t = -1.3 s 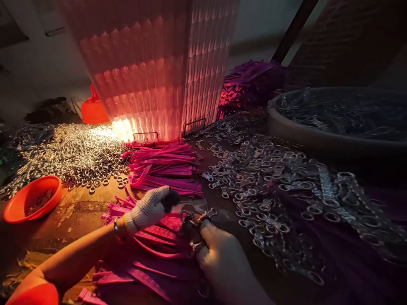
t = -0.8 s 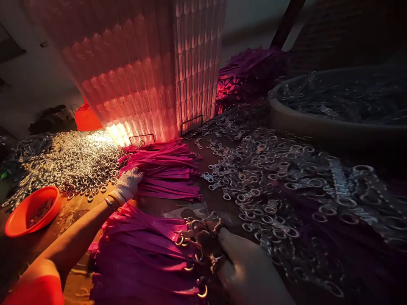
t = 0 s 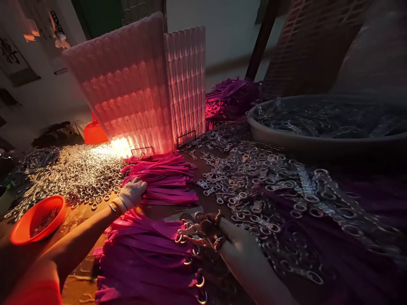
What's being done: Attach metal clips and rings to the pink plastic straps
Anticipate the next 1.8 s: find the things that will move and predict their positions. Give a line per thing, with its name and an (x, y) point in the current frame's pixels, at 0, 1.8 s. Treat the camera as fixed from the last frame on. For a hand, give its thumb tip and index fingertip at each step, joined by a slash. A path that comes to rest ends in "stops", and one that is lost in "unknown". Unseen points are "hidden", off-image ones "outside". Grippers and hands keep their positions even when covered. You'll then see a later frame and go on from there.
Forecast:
metal clip with ring: (197, 222) (195, 230)
pink plastic strap: (141, 191) (157, 215)
left hand: (142, 191)/(145, 190) (192, 251)/(197, 255)
right hand: (207, 231)/(194, 226) (214, 248)/(204, 247)

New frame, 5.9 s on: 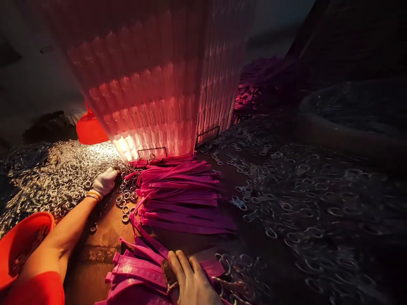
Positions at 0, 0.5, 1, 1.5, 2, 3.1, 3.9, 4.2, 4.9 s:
handful of metal rings: hidden hidden hidden (217, 238) (239, 258) (229, 269) (209, 253) (231, 269) (185, 226)
metal clip with ring: hidden hidden hidden (257, 197) (247, 241) (245, 243) (238, 247) (248, 261) (235, 228)
right hand: (167, 287)/(164, 259) (169, 268)/(166, 247) (267, 204)/(255, 200) (266, 214)/(247, 206) (254, 262)/(229, 240) (256, 256)/(231, 241) (268, 264)/(260, 268) (272, 271)/(277, 285) (242, 236)/(236, 235)

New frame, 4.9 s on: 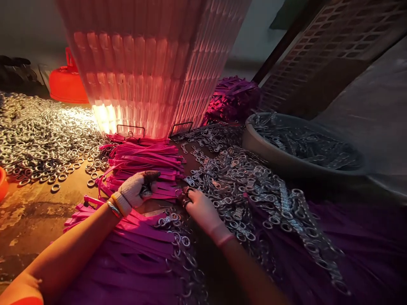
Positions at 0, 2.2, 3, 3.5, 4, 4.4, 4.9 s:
handful of metal rings: (146, 188) (126, 187) hidden hidden hidden (149, 241) (153, 246)
metal clip with ring: (182, 195) (179, 284) (185, 255) (180, 263) (173, 263) hidden hidden
pink plastic strap: (159, 184) (147, 207) outside outside (106, 290) hidden hidden
left hand: (157, 176)/(160, 175) (148, 167)/(158, 169) (180, 289)/(187, 295) (184, 281)/(178, 298) (115, 264)/(115, 270) (162, 212)/(170, 226) (172, 230)/(164, 248)
right hand: (185, 199)/(182, 199) (188, 303)/(169, 280) (201, 277)/(192, 278) (201, 288)/(188, 287) (188, 277)/(185, 284) (205, 205)/(198, 201) (203, 197)/(200, 193)

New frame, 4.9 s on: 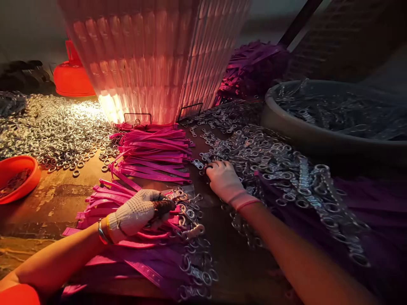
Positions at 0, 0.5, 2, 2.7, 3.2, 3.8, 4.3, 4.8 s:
handful of metal rings: (158, 215) (152, 221) (153, 204) hidden hidden (135, 204) (146, 209) hidden
metal clip with ring: (198, 164) (198, 166) (182, 196) (181, 201) (175, 207) hidden hidden hidden
pink plastic strap: hidden hidden (167, 208) (162, 184) (154, 179) hidden hidden hidden
left hand: (174, 202)/(168, 217) (168, 212)/(159, 228) (177, 186)/(168, 197) (183, 220)/(175, 227) (169, 220)/(165, 230) (151, 188)/(153, 197) (159, 192)/(159, 203) unknown
right hand: (211, 178)/(207, 174) (205, 183)/(194, 175) (201, 215)/(185, 205) (197, 225)/(184, 217) (185, 227)/(177, 227) (203, 181)/(199, 180) (199, 167)/(198, 165) (168, 216)/(159, 213)

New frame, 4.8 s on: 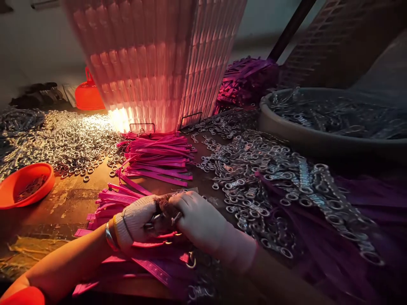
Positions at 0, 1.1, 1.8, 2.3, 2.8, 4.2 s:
handful of metal rings: hidden (172, 174) (168, 183) (164, 190) hidden (157, 204)
metal clip with ring: (167, 210) (212, 183) (212, 182) (189, 189) (181, 197) hidden
pink plastic strap: hidden hidden (177, 176) (154, 189) (136, 184) hidden
right hand: (174, 213)/(165, 211) (217, 189)/(214, 198) (221, 193)/(210, 192) (206, 203)/(192, 197) (197, 209)/(186, 202) (216, 182)/(205, 175)

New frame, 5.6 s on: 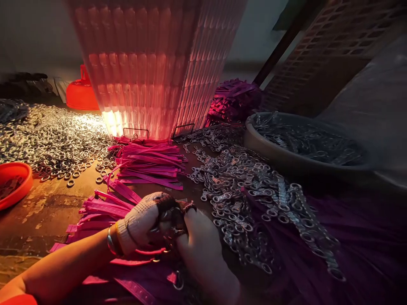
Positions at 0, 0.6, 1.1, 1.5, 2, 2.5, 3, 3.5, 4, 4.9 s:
handful of metal rings: (159, 227) hidden hidden hidden hidden hidden hidden (144, 217) (146, 223) (152, 237)
metal clip with ring: (174, 213) (203, 192) (195, 197) (179, 202) (177, 200) (176, 206) (171, 208) hidden hidden hidden
pink plastic strap: hidden (169, 179) (164, 183) (128, 191) (129, 190) (132, 189) (139, 186) hidden hidden hidden
metal clip with ring: hidden hidden hidden hidden hidden hidden hidden hidden (159, 213) (172, 216)
left hand: (179, 202)/(174, 210) (178, 184)/(178, 186) (180, 186)/(178, 188) (179, 201)/(171, 208) (169, 210)/(170, 214) (161, 211)/(163, 218) (162, 218)/(167, 221) (163, 205)/(157, 215) (166, 215)/(165, 218) (172, 214)/(167, 232)
right hand: (183, 224)/(176, 220) (214, 210)/(204, 208) (209, 216)/(194, 205) (191, 217)/(182, 214) (190, 217)/(179, 210) (190, 224)/(179, 216) (180, 221)/(177, 221) (209, 197)/(204, 197) (165, 225)/(156, 222) (182, 230)/(167, 206)

